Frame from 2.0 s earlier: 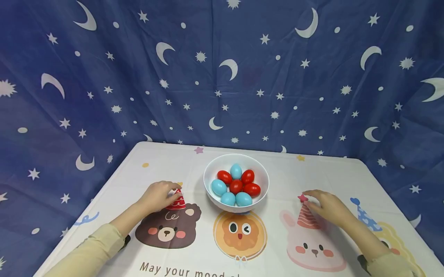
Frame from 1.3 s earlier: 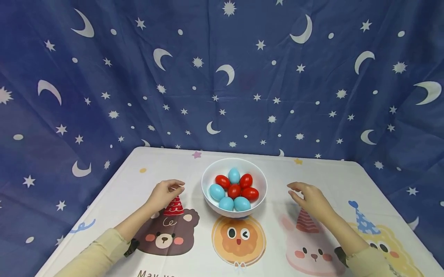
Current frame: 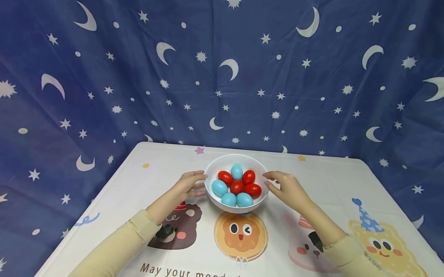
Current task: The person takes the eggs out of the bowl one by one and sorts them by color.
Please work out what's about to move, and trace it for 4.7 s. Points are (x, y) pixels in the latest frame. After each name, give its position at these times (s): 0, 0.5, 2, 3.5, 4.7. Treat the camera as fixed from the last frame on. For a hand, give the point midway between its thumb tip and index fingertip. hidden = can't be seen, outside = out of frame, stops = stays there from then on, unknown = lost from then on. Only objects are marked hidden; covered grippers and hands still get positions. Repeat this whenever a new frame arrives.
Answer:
right hand: (263, 181) (254, 176) (218, 172) (213, 191) (214, 184)

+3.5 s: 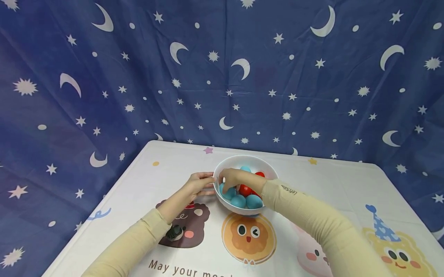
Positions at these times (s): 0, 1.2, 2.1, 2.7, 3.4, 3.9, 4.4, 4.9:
light blue egg: (228, 191) (229, 185) (234, 181) (242, 178) (258, 180) (271, 184) (290, 185) (299, 183)
right hand: (221, 190) (223, 183) (228, 178) (238, 174) (253, 175) (267, 178) (287, 178) (295, 177)

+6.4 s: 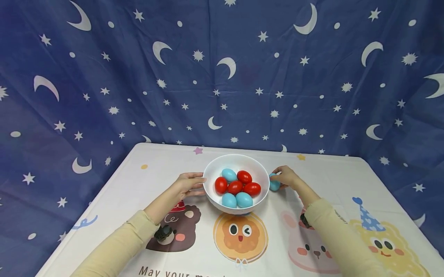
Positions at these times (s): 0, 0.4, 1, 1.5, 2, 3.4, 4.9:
right hand: (270, 177) (270, 176) (269, 176) (269, 175) (270, 174) (274, 160) (231, 163)

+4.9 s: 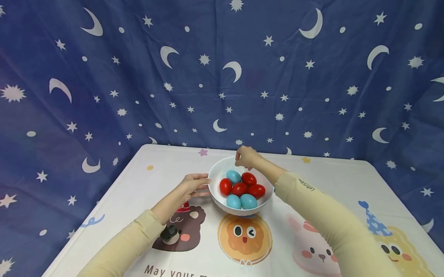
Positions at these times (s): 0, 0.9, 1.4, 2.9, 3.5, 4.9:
light blue egg: (233, 177) (233, 177) (235, 179) (236, 173) (239, 171) (268, 169)
right hand: (236, 164) (230, 168) (230, 173) (232, 169) (235, 168) (266, 165)

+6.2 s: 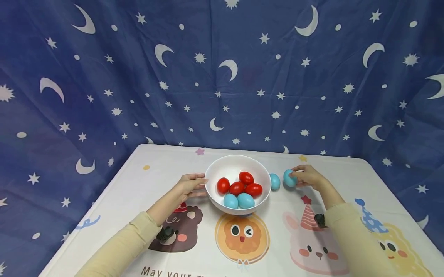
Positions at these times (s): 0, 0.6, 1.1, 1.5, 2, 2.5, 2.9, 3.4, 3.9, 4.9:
right hand: (289, 174) (286, 178) (285, 179) (285, 178) (287, 176) (290, 165) (285, 157) (268, 159) (249, 169) (242, 189)

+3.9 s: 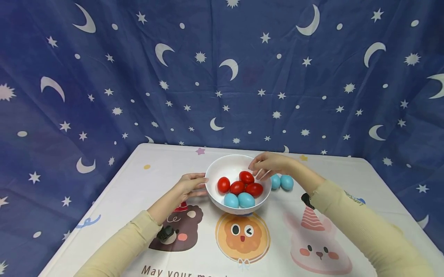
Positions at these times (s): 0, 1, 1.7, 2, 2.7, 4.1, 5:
light blue egg: (246, 200) (246, 200) (241, 202) (240, 202) (242, 200) (246, 188) (263, 178)
right hand: (250, 169) (242, 188) (236, 202) (235, 202) (237, 199) (242, 187) (260, 174)

